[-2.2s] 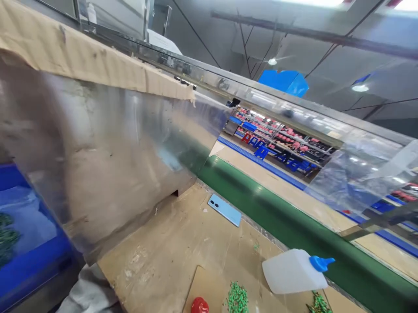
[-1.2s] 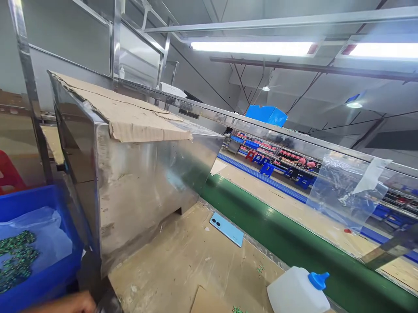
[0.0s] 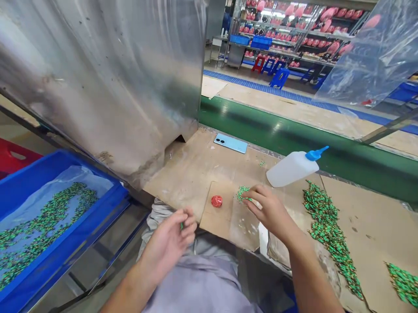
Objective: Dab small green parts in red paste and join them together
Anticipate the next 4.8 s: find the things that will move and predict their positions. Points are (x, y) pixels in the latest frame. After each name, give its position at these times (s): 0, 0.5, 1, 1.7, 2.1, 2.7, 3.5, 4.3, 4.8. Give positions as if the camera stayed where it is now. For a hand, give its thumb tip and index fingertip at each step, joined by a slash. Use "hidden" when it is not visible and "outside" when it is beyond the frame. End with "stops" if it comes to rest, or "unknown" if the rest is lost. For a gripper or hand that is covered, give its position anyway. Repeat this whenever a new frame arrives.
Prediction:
handful of green and gold parts: (182, 226) (188, 195) (207, 197) (207, 206) (206, 207) (196, 199) (199, 202) (194, 209) (199, 205)
small green pin part: hidden hidden (231, 191) (224, 205) (223, 204) (225, 197) (223, 198) (224, 197) (224, 201)
green part with gold tip: hidden hidden hidden hidden hidden hidden hidden (206, 207) (216, 206)
left hand: (191, 216)/(189, 217) (190, 192)/(189, 190) (211, 191)/(214, 195) (225, 204)/(222, 208) (224, 205)/(222, 209) (205, 193)/(205, 200) (207, 195)/(207, 204) (212, 206)/(208, 207) (219, 205)/(216, 204)
right hand: (245, 201)/(239, 203) (235, 195)/(235, 201) (239, 193)/(235, 191) (226, 207)/(223, 206) (224, 205)/(223, 204) (229, 197)/(227, 199) (227, 198)/(225, 198) (227, 198)/(226, 199) (225, 200)/(226, 205)

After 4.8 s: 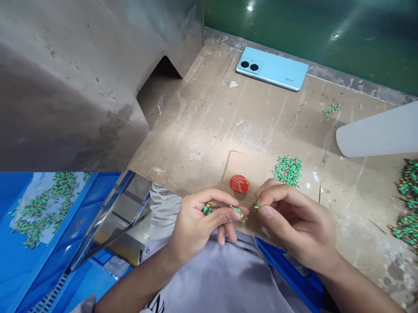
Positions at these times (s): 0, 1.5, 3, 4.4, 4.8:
handful of green and gold parts: (207, 209) (215, 216) (219, 213) (215, 222) (214, 227)
small green pin part: (256, 207) (248, 218) (247, 222) (243, 220) (243, 220)
green part with gold tip: (239, 212) (246, 221) (249, 227) (241, 219) (241, 220)
left hand: (244, 211)/(239, 207) (250, 220)/(246, 219) (249, 222)/(247, 223) (243, 222)/(247, 221) (240, 223)/(247, 221)
right hand: (260, 205)/(261, 216) (247, 214)/(250, 226) (248, 234)/(248, 229) (263, 230)/(246, 232) (263, 231)/(246, 232)

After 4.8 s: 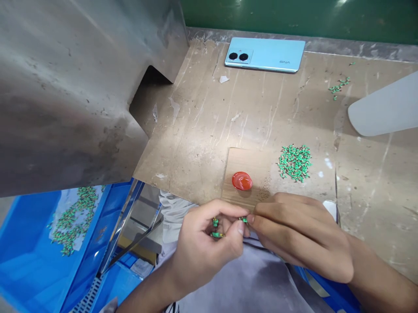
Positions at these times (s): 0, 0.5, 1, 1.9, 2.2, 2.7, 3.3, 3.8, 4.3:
handful of green and gold parts: (216, 229) (216, 226) (218, 228) (219, 228) (217, 223) (220, 229) (223, 236) (220, 230) (218, 224)
small green pin part: (245, 220) (244, 219) (246, 222) (245, 222) (251, 216) (249, 222) (250, 221) (250, 218) (295, 205)
green part with gold tip: (243, 220) (242, 218) (244, 222) (244, 222) (256, 216) (254, 221) (251, 221) (251, 218) (299, 205)
left hand: (243, 223)/(249, 221) (240, 223)/(248, 223) (241, 224)/(246, 226) (245, 225)/(247, 226) (257, 221)/(254, 219) (251, 216)/(252, 236) (245, 226)/(254, 229) (236, 219)/(247, 230) (239, 208)/(244, 214)
right hand: (265, 230)/(249, 232) (270, 233)/(250, 232) (266, 232)/(250, 236) (262, 229)/(251, 238) (257, 220)/(258, 224) (256, 224)/(255, 226) (258, 224)/(257, 233) (259, 225)/(253, 234) (303, 210)/(303, 210)

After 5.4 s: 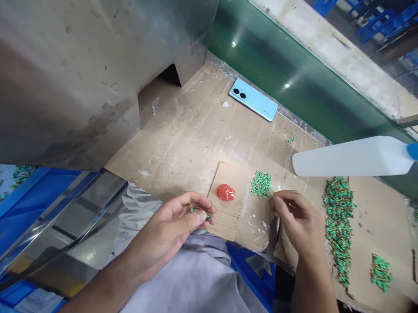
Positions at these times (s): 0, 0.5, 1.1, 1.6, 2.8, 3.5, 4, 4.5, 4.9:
handful of green and gold parts: (199, 213) (203, 214) (213, 222) (211, 221) (214, 210) (208, 211) (210, 211) (212, 213) (210, 210)
small green pin part: hidden (271, 188) (236, 227) (236, 227) (236, 192) stops
left hand: (210, 211)/(211, 210) (220, 218)/(223, 219) (241, 229)/(238, 229) (243, 237)/(232, 231) (222, 208)/(226, 206) (227, 212)/(223, 207) (226, 205)/(217, 215) (228, 212)/(226, 209) (226, 209)/(216, 209)
right hand: (274, 197)/(273, 199) (274, 186)/(276, 190) (244, 230)/(237, 233) (239, 227)/(239, 230) (240, 194)/(239, 200) stops

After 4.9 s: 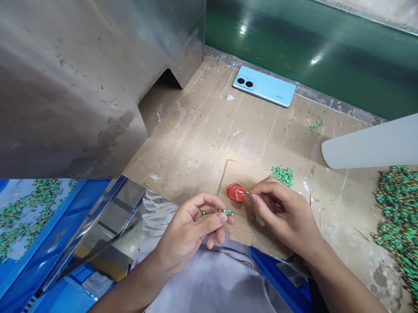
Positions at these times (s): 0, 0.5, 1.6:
handful of green and gold parts: (216, 212) (219, 214) (215, 222)
small green pin part: (248, 192) (252, 210) (243, 226)
left hand: (231, 212)/(223, 212) (234, 217)/(239, 209) (250, 236)/(242, 226)
right hand: (252, 194)/(251, 201) (255, 209)/(257, 217) (246, 226)/(249, 235)

